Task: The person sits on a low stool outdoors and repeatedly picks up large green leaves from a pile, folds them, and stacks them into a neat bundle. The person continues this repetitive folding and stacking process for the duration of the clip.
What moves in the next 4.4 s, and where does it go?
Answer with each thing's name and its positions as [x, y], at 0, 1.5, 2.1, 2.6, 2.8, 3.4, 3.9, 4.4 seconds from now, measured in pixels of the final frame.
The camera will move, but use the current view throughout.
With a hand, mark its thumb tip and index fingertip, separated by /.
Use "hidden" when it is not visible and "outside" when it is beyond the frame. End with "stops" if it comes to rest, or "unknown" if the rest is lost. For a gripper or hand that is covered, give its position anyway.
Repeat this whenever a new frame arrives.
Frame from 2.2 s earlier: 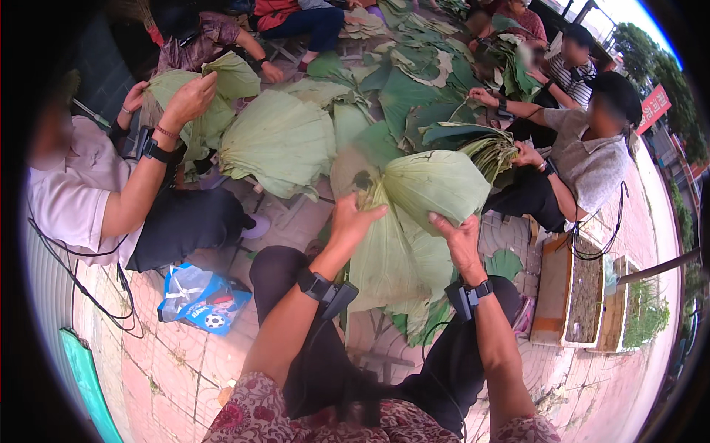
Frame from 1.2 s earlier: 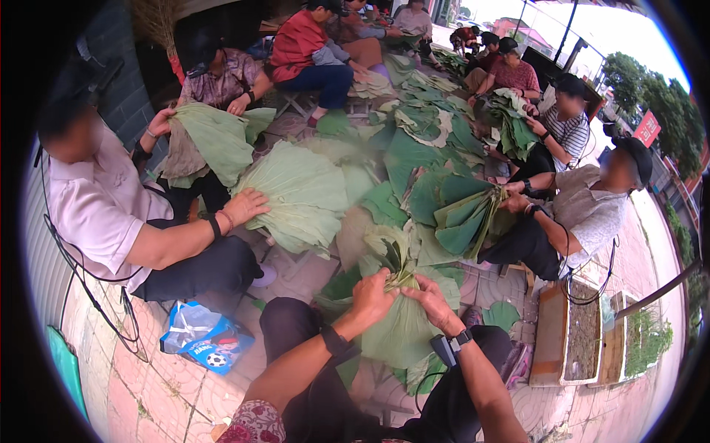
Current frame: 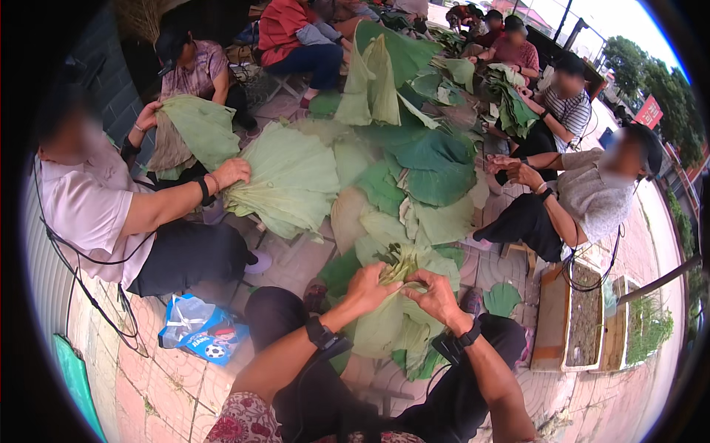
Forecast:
bundle of folded lotus leaves: [394, 293] [390, 284] [391, 294] [385, 283] [370, 263] [351, 236] [355, 234] [364, 243]
pale green veined lotus leaf: hidden hidden hidden [408, 307] [408, 307] [404, 279] [400, 275] [389, 300]
left hand: [399, 284]/[386, 275] [390, 297]/[383, 282] [384, 302]/[383, 287] [372, 282]/[364, 268] [344, 267]/[336, 249] [340, 263]/[328, 245] [344, 258]/[337, 245] [358, 257]/[347, 243]
right hand: [404, 292]/[408, 281] [395, 298]/[397, 286] [398, 292]/[400, 264] [411, 285]/[416, 271] [424, 296]/[428, 286] [399, 315]/[402, 295] [424, 285]/[426, 285] [433, 276]/[424, 276]

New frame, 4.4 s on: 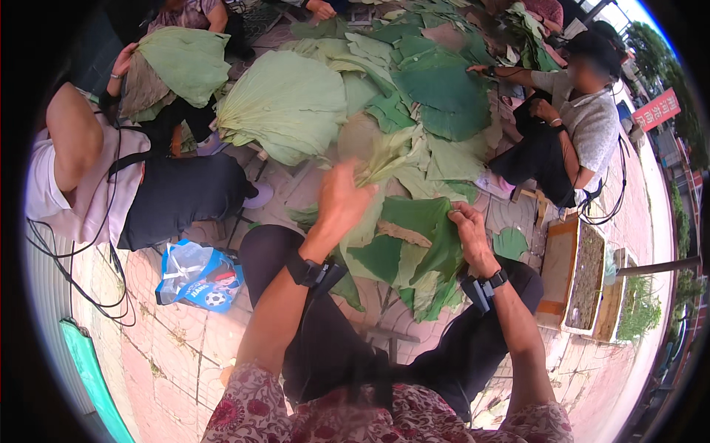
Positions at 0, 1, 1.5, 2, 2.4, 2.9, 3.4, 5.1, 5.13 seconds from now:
bundle of folded lotus leaves: [379, 172] [391, 223] [410, 256] [419, 259] [406, 261] [390, 249] [387, 201] [374, 193] [368, 196]
pale green veined lotus leaf: [427, 238] [479, 249] [483, 269] [483, 265] [460, 277] [427, 270] [440, 216] [396, 183] [388, 190]
left hand: [374, 187]/[359, 171] [399, 198]/[391, 189] [426, 211]/[423, 200] [420, 217]/[418, 214] [402, 213]/[398, 211] [372, 202]/[366, 196] [375, 168]/[364, 155] [344, 156]/[337, 146] [338, 155]/[331, 146]
right hand: [452, 210]/[442, 210] [430, 201]/[439, 203] [445, 208]/[453, 194] [436, 233]/[430, 219] [409, 237]/[404, 221] [388, 248]/[385, 231] [406, 245]/[401, 232] [414, 232]/[411, 221] [414, 231]/[411, 219]

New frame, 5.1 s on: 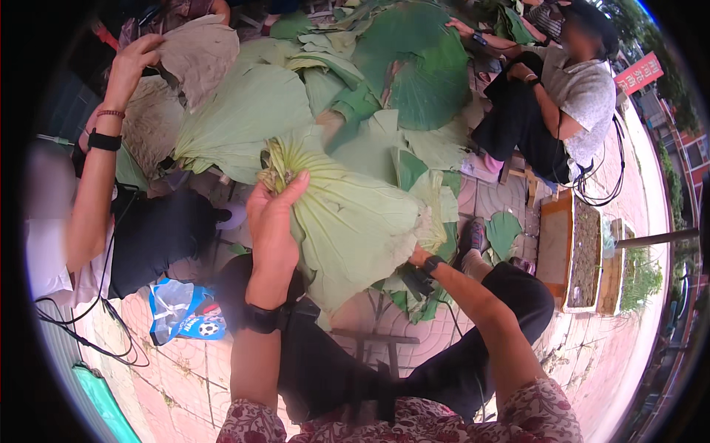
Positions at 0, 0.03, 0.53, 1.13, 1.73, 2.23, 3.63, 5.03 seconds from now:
bundle of folded lotus leaves: [338, 216] [332, 221] [308, 229] [322, 233] [319, 218] [323, 223] [348, 203] [353, 215]
pale green veined lotus leaf: [349, 227] [343, 232] [321, 246] [329, 250] [327, 231] [330, 238] hidden hidden
green and brown wilted lotus leaf: hidden hidden [439, 142] [437, 112] stops
dry tan lotus leaf: hidden hidden hidden [394, 189] [394, 189] [388, 178] [382, 241] [367, 247]
yellow-green lotus leaf: hidden hidden hidden [399, 256] [399, 256] [399, 256] [399, 256] [438, 180]
left hand: [298, 179]/[290, 167] [291, 179]/[283, 167] [289, 177]/[279, 163] [312, 182]/[301, 169] [322, 203]/[311, 188] [328, 200]/[316, 185] [356, 189]/[341, 170] [348, 186]/[332, 167]
right hand: [396, 235]/[393, 222] [396, 234]/[392, 221] [511, 187]/[506, 184] [454, 238]/[455, 234] [386, 233]/[386, 214] [408, 218]/[404, 202] [443, 221]/[442, 215] [449, 167]/[449, 163]

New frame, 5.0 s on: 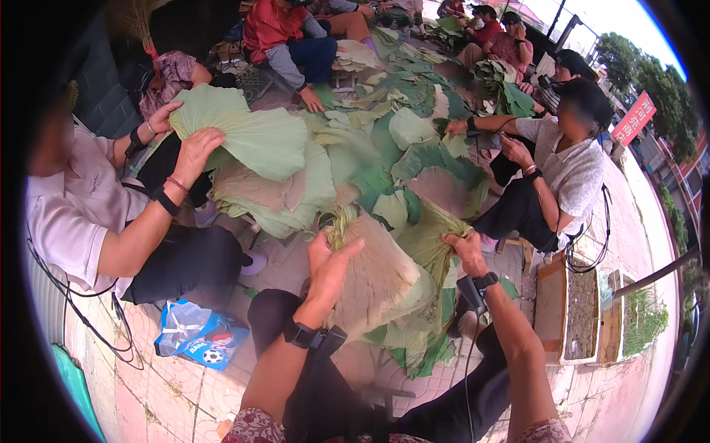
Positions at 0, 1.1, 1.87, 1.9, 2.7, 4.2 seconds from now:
bundle of folded lotus leaves: [364, 266] [338, 297] [349, 298] [353, 299] [375, 317] [343, 302]
dry tan lotus leaf: [375, 275] [358, 324] [373, 327] [375, 329] hidden hidden
yellow-green lotus leaf: [433, 244] [408, 293] [406, 346] [404, 347] [393, 339] [354, 316]
dark green round lotus leaf: hidden [446, 296] [446, 296] [446, 296] [446, 296] [411, 279]
left hand: [362, 242]/[351, 228] [341, 278]/[326, 264] [356, 286]/[344, 268] [361, 286]/[350, 267] [378, 285]/[373, 272] [338, 279]/[324, 265]
right hand: [446, 236]/[446, 233] [460, 261]/[453, 255] [419, 298]/[408, 293] [411, 301]/[399, 294] [388, 291]/[388, 266] [434, 279]/[434, 281]

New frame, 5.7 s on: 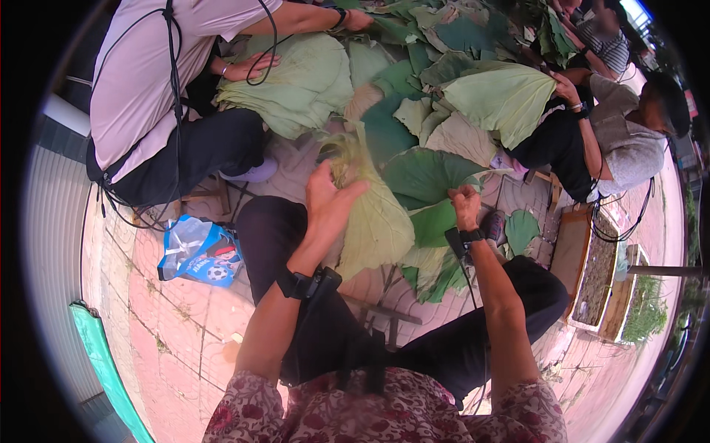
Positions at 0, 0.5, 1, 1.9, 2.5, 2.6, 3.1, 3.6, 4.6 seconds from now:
bundle of folded lotus leaves: [366, 205] [374, 205] [392, 214] [412, 218] [410, 215] [412, 217] [425, 220] [430, 223] [407, 214]
yellow-green lotus leaf: [375, 221] [382, 237] [395, 248] [411, 253] [406, 252] [408, 254] [417, 257] [429, 254] [403, 249]
dark green round lotus leaf: [430, 179] [396, 122] [441, 113] [453, 149] [451, 151] [455, 157] [480, 171] [475, 176] [454, 157]
left hand: [366, 183]/[353, 166] [391, 194]/[374, 176] [391, 195]/[378, 176] [425, 198]/[410, 181] [419, 196]/[407, 182] [422, 200]/[410, 186] [435, 211]/[426, 191] [437, 211]/[426, 193] [407, 188]/[400, 172]
right hand: [451, 193]/[454, 194] [419, 207]/[426, 200] [403, 184]/[405, 186] [428, 195]/[425, 193] [418, 205]/[425, 192] [418, 211]/[428, 198] [430, 220]/[441, 205] [468, 206]/[475, 187] [422, 202]/[427, 190]

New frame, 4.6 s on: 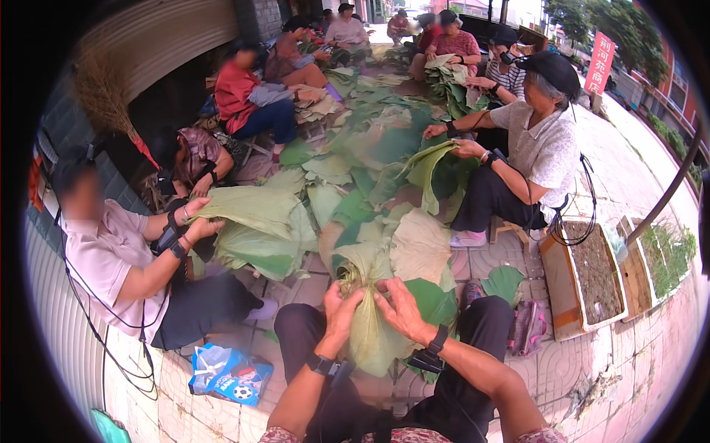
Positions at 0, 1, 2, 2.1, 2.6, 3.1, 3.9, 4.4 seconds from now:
bundle of folded lotus leaves: [369, 308] [369, 317] [383, 323] [372, 321] [396, 293] [391, 281] [316, 324] [307, 304]
left hand: [361, 289]/[356, 280] [367, 300]/[358, 279] [376, 307]/[375, 284] [373, 308]/[368, 288] [400, 340]/[406, 321] [384, 319]/[379, 296] [301, 307]/[294, 297] [278, 307]/[265, 295]
right hand: [377, 296]/[380, 286] [367, 301]/[370, 291] [380, 304]/[382, 298] [382, 299]/[377, 302] [414, 298]/[409, 303] [408, 287]/[404, 287] [382, 287]/[377, 291] [386, 281]/[382, 284]

